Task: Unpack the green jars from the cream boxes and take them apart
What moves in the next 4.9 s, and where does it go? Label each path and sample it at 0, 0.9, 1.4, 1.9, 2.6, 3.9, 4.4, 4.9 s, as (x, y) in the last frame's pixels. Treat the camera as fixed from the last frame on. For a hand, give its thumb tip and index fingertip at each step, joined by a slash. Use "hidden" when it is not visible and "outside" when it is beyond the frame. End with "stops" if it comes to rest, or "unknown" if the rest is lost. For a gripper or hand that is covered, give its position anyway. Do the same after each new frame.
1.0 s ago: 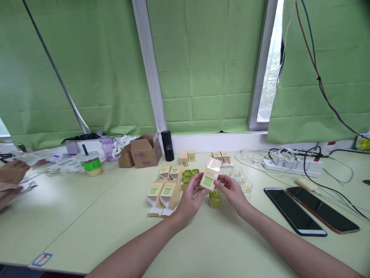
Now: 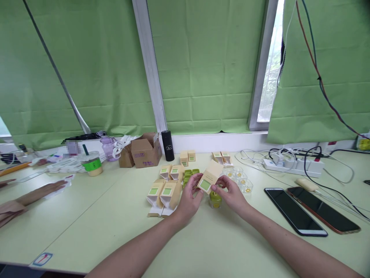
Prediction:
left hand: (207, 188)/(203, 175) (207, 187)/(203, 175) (207, 187)/(204, 176) (206, 191)/(203, 176) (201, 183)/(202, 179) (210, 192)/(203, 180) (205, 186)/(200, 178) (205, 185)/(200, 178)

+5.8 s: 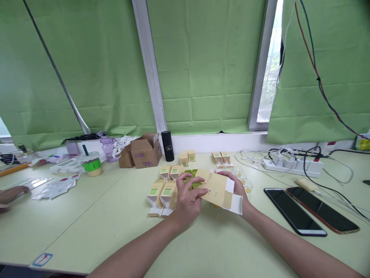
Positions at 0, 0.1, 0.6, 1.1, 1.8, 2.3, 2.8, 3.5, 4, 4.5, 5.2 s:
cream box with green label: (215, 189) (215, 189) (212, 175) (205, 176) (201, 156) (207, 157) (210, 158) stops
green jar lid with ring handle: (217, 196) (217, 196) (217, 196) (217, 196) (217, 196) (217, 196) (217, 196) (217, 196) (217, 196) (217, 195) (209, 183)
clear outer jar: (216, 204) (216, 204) (216, 204) (216, 204) (216, 204) (216, 204) (216, 204) (216, 204) (216, 204) (217, 203) (212, 189)
left hand: (198, 192)/(210, 195) (198, 191)/(210, 195) (203, 185)/(202, 184) (201, 180)/(200, 181) (200, 155)/(199, 163) (206, 154)/(203, 157) (209, 155)/(205, 154) (210, 155)/(206, 153) (213, 170)/(218, 164) (222, 205)/(222, 195) (211, 184)/(209, 179)
right hand: (223, 176)/(218, 174) (223, 176)/(220, 174) (215, 182)/(213, 180) (215, 181)/(212, 184) (220, 177)/(218, 184) (221, 176)/(219, 183) (222, 176)/(219, 183) (222, 176)/(219, 182) (226, 173)/(224, 178) (224, 174)/(222, 179) (215, 186)/(211, 182)

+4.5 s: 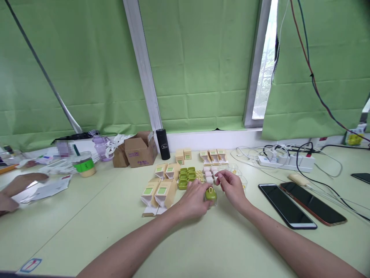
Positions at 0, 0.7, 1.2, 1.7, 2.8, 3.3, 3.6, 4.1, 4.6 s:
green jar lid with ring handle: (210, 194) (203, 182) (204, 183) (205, 181) (202, 180) (203, 182) (202, 183) (204, 187) (203, 187)
clear outer jar: (211, 202) (206, 187) stops
left hand: (215, 204)/(216, 193) (204, 183)/(203, 178) (199, 179)/(200, 176) (200, 184)/(201, 178) (199, 183)/(198, 175) (200, 186)/(199, 176) (197, 181)/(198, 179) (200, 186)/(202, 187) (197, 185)/(200, 187)
right hand: (217, 173)/(215, 178) (208, 185)/(205, 181) (209, 185)/(205, 180) (211, 181)/(207, 180) (206, 190)/(210, 175) (205, 190)/(209, 173) (205, 191)/(208, 174) (204, 195)/(203, 179) (204, 194)/(203, 179)

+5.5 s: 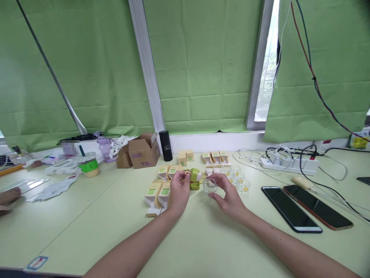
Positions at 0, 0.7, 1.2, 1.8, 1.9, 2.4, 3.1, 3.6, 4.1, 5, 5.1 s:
green jar lid with ring handle: (194, 177) (191, 175) (192, 175) (194, 177) (195, 178) (198, 181) (208, 177) (207, 181) (205, 186) (203, 184) (203, 184)
clear outer jar: (210, 185) (229, 185) (245, 195) (250, 196) stops
white inner cup: (199, 177) (196, 176) (197, 176) (200, 177) (201, 178) (206, 177) (214, 176) (212, 178) (209, 183) stops
left hand: (191, 171)/(188, 175) (190, 174)/(187, 177) (191, 175)/(189, 177) (193, 176)/(192, 178) (194, 178)/(193, 179) (198, 184)/(197, 182) (198, 171)/(196, 173) (201, 179)/(201, 174) (203, 181)/(203, 179) (206, 185)/(205, 178) (206, 185)/(205, 178)
right hand: (211, 192)/(211, 179) (237, 181)/(238, 184) (256, 197)/(256, 201) (252, 191)/(246, 186) (244, 188)/(236, 183) (210, 185)/(197, 180) (214, 174)/(210, 175) (213, 177)/(209, 180) (208, 184)/(207, 182) (211, 189)/(205, 180) (212, 189)/(205, 179)

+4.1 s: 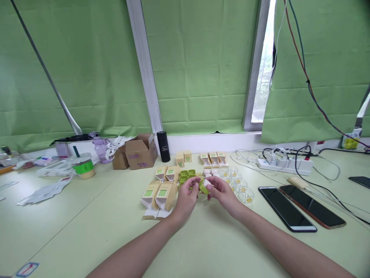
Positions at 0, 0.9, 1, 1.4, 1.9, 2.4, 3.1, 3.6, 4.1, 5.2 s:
green jar lid with ring handle: (203, 187) (201, 185) (200, 185) (200, 186) (200, 186) (201, 184) (202, 183) (200, 183) (196, 180) (197, 180)
white inner cup: (207, 184) (207, 185) (206, 185) (206, 186) (205, 187) (208, 184) (207, 183) (211, 179) (217, 175) (217, 176)
left hand: (201, 182)/(201, 180) (204, 186)/(203, 179) (204, 186)/(203, 179) (202, 186)/(204, 179) (200, 186)/(204, 182) (205, 189)/(204, 179) (204, 187)/(203, 179) (200, 183)/(199, 177) (195, 180)/(193, 173) (195, 180)/(193, 173)
right hand: (206, 185)/(205, 183) (209, 190)/(203, 181) (210, 190)/(203, 180) (208, 190)/(202, 182) (206, 190)/(201, 184) (206, 188)/(205, 183) (206, 185)/(205, 181) (211, 179)/(210, 176) (220, 172)/(214, 172) (217, 180)/(218, 169)

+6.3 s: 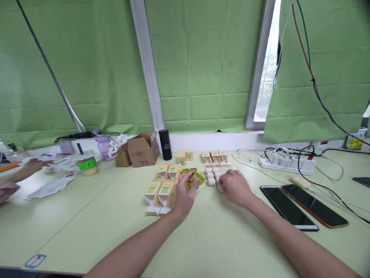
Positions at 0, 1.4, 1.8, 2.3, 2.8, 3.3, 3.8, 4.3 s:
green jar lid with ring handle: (199, 178) (205, 178) (210, 183) (211, 181) (211, 182) (210, 183) stops
left hand: (197, 178)/(196, 171) (205, 182)/(202, 177) (208, 182)/(209, 192) (205, 181)/(203, 177) (206, 184)/(206, 179) (204, 184)/(206, 183) (203, 184)/(205, 185) (202, 185)/(204, 187)
right hand: (229, 189)/(222, 187) (212, 190)/(209, 174) (212, 189)/(210, 176) (210, 187)/(210, 176) (210, 188)/(208, 176) (209, 189)/(207, 177) (208, 191)/(206, 178) (208, 192)/(206, 179)

